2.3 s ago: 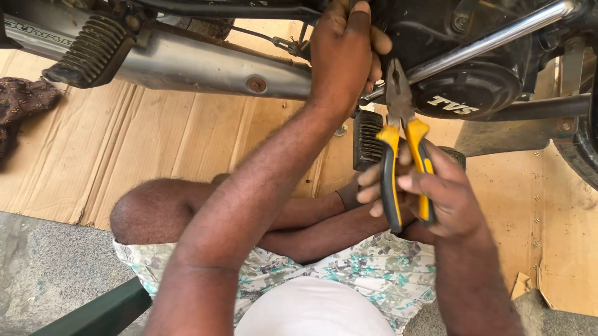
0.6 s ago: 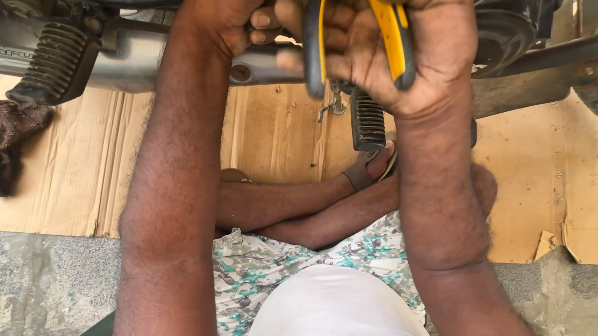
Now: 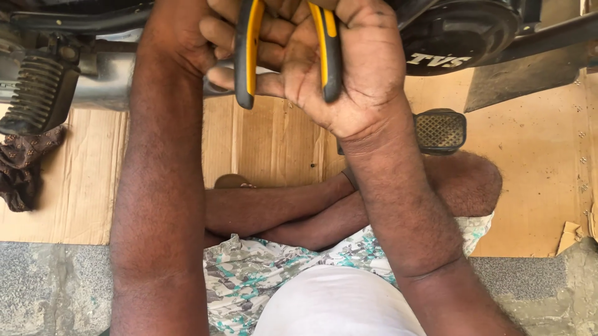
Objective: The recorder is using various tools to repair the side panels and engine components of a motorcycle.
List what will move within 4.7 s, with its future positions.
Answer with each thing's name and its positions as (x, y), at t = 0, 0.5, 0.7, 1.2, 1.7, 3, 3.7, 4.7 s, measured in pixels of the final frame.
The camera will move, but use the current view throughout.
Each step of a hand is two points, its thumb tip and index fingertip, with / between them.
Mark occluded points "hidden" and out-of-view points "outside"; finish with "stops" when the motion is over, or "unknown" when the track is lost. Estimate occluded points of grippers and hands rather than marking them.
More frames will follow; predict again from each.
yellow and black pliers: (288, 33) outside outside (264, 4) (266, 106) (489, 222) (489, 222) hidden
dark flat spanner: hidden hidden hidden outside outside (329, 170) (292, 176) (265, 167)
right hand: outside outside/(283, 13) outside/(274, 10) outside/(248, 20) (284, 154)/(257, 152) (451, 204)/(458, 191) (312, 175)/(311, 163) (282, 144)/(279, 137)

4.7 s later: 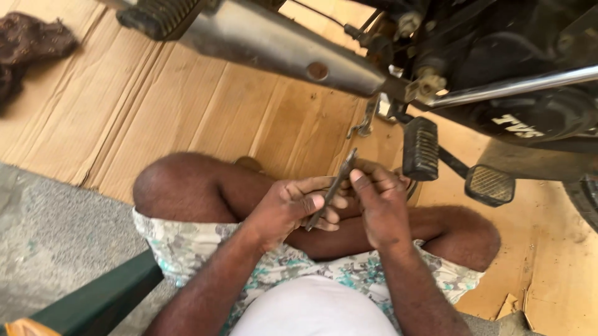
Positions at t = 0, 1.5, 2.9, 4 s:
dark flat spanner: (332, 189) outside outside (488, 321)
left hand: (322, 199)/(340, 185) (317, 124)/(312, 93) (313, 142)/(315, 113) (462, 149)/(425, 118)
right hand: (356, 175)/(351, 168) outside outside (470, 314)/(470, 313)

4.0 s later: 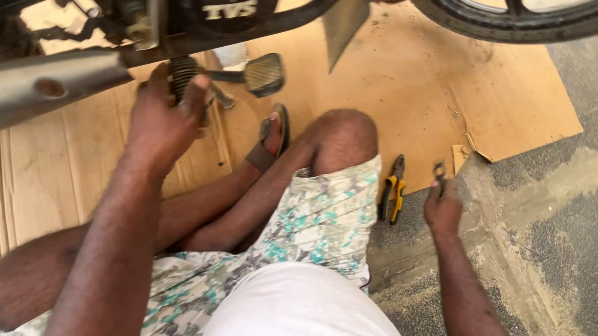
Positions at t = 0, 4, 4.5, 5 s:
yellow and black pliers: (393, 189) (393, 189) (406, 173) (419, 107)
dark flat spanner: (440, 179) (531, 163) stops
right hand: (438, 182)/(442, 180) (384, 213)/(418, 200) (400, 195)/(418, 191) (412, 124)/(405, 135)

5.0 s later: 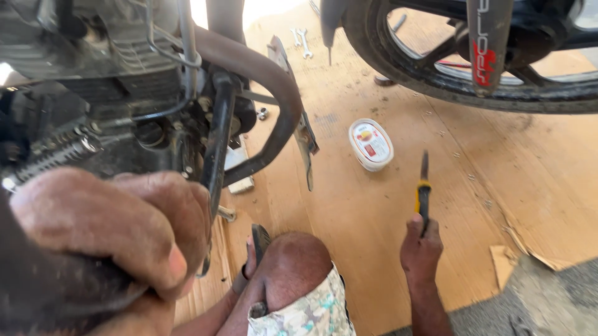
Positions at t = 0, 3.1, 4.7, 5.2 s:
yellow and black pliers: (423, 191) (327, 103) (322, 97) (336, 163)
small silver open-ended spanner: (306, 43) (306, 43) (328, 64) (346, 111)
right hand: (415, 215)/(415, 224) (330, 115)/(330, 109) (326, 111)/(326, 103) (341, 182)/(347, 179)

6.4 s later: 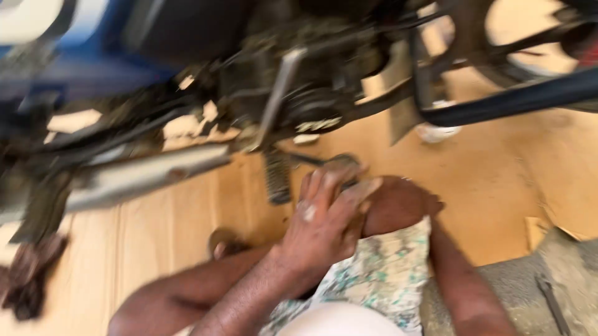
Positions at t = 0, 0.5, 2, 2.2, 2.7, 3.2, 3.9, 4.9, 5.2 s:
yellow and black pliers: (437, 252) (460, 256) stops
small silver open-ended spanner: (442, 207) (482, 209) (197, 75) (202, 75) (196, 76) (201, 75) (239, 89) (236, 94) (236, 96)
left hand: (365, 209)/(373, 178) (310, 225)/(318, 209) (206, 75)/(224, 77) (216, 71)/(233, 73) (209, 74)/(223, 80) (214, 66)/(237, 63) (213, 68)/(240, 66) (221, 70)/(233, 99) (221, 72)/(231, 98)
right hand: (420, 187)/(421, 185) (465, 213)/(464, 215) (337, 259)/(330, 251) (335, 259)/(327, 251) (335, 261)/(326, 251) (323, 256)/(318, 246) (259, 126)/(228, 111) (242, 116)/(212, 100) (229, 132)/(219, 119)

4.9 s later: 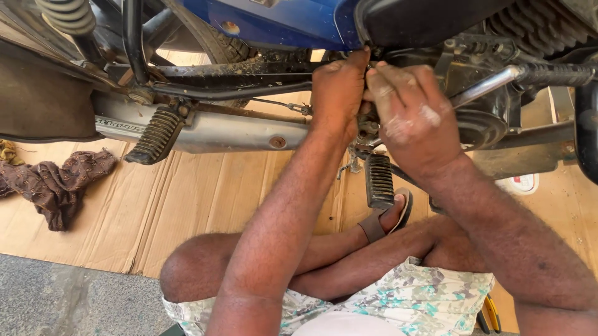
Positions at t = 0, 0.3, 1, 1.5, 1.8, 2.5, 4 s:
small silver open-ended spanner: (366, 75) (363, 76) (359, 76) (368, 76) (362, 75) (350, 84) (357, 76)
left hand: (366, 47)/(365, 78) (362, 48)/(359, 76) (361, 56)/(356, 80) (365, 55)/(368, 73) (361, 57)/(367, 69) (352, 55)/(360, 66) (367, 46)/(362, 54)
right hand: (388, 96)/(376, 71) (361, 107)/(363, 91) (357, 101)/(358, 81) (373, 96)/(377, 87) (364, 103)/(371, 85) (372, 241)/(379, 224) (568, 334)/(573, 313)

